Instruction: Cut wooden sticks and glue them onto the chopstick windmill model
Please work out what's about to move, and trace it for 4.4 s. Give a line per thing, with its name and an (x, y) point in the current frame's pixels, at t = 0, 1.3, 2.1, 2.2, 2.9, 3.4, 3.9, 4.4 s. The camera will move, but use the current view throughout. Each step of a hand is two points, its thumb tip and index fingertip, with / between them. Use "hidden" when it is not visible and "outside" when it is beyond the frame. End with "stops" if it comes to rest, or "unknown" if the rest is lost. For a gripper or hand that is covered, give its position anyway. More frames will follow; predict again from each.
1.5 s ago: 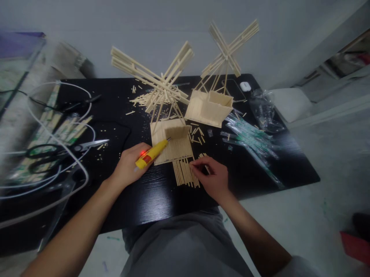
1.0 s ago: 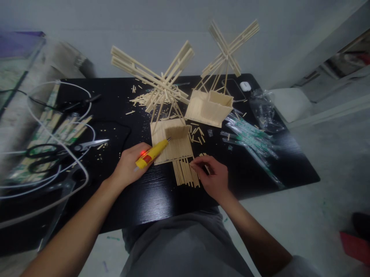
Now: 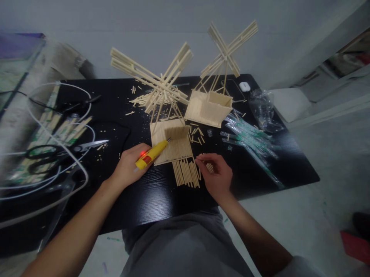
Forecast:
short wooden stick: hidden (195, 172) (200, 170) (200, 170) (192, 140) (185, 111) (203, 106) (179, 91)
right hand: (198, 160)/(200, 159) (193, 164)/(197, 165) (202, 169)/(200, 171) (201, 169)/(200, 171) (190, 140)/(198, 142) (183, 110)/(185, 113) (199, 98)/(202, 110) (178, 93)/(178, 91)

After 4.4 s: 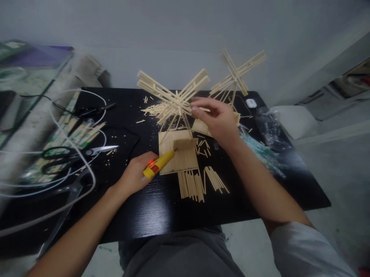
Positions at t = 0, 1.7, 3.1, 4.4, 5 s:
yellow hot glue gun: (158, 165) (149, 159) (151, 158) stops
short wooden stick: (192, 107) (192, 143) (181, 146) (178, 149) (177, 149)
left hand: (158, 166)/(159, 166) (156, 161)/(151, 165) (158, 160)/(148, 166) stops
right hand: (191, 108)/(190, 106) (195, 158)/(189, 149) (183, 146)/(185, 147) (180, 146)/(180, 152) (179, 147)/(177, 150)

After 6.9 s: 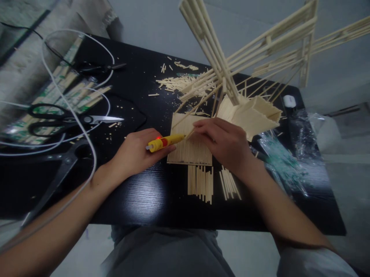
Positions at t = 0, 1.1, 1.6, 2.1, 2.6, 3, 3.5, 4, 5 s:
right hand: (199, 129)/(195, 135) (196, 130)/(192, 133) (199, 133)/(190, 134) (202, 134)/(194, 138) (200, 138)/(191, 138) stops

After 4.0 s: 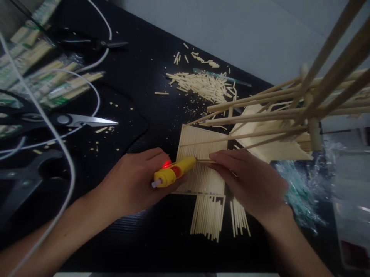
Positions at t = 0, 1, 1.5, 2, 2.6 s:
yellow hot glue gun: (175, 171) (172, 159) stops
left hand: (178, 175)/(165, 177) (181, 165)/(162, 172) (181, 162)/(161, 172) (181, 163)/(161, 173) (184, 167)/(166, 176)
right hand: (214, 161)/(207, 157) (217, 162)/(209, 167) (216, 163)/(208, 166) (213, 165)/(213, 170) (215, 166)/(213, 169)

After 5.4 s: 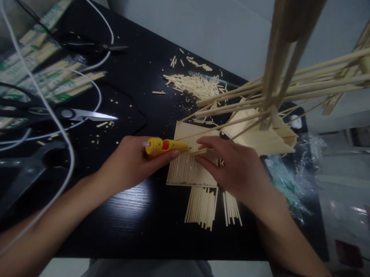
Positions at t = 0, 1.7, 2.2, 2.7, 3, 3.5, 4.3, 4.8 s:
right hand: (199, 155)/(199, 143) (205, 150)/(204, 148) (204, 150)/(203, 149) (203, 149)/(203, 148) (203, 150)/(202, 149) (203, 150)/(202, 150) (227, 187)/(223, 182) (213, 213)/(217, 190)

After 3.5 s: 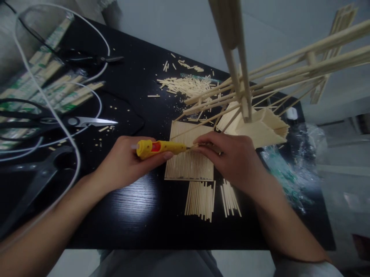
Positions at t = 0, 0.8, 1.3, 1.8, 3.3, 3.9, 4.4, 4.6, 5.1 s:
yellow hot glue gun: (160, 148) (156, 140) (158, 143) (158, 142) (161, 154) (162, 154) (161, 154) stops
short wooden stick: (213, 196) (213, 196) (213, 196) (213, 195) (220, 199) (204, 159) (195, 155) (195, 155) (192, 152)
left hand: (171, 154)/(152, 163) (162, 149)/(156, 153) (161, 151)/(153, 155) (161, 151)/(152, 155) (168, 161)/(150, 163) (169, 162)/(151, 164) (168, 161)/(151, 163) stops
right hand: (196, 146)/(195, 145) (219, 177)/(215, 173) (212, 205)/(214, 183) (214, 206)/(215, 180) (222, 196)/(225, 187) (213, 164)/(209, 162) (205, 159)/(200, 158) (205, 158)/(198, 158) (202, 155)/(193, 155)

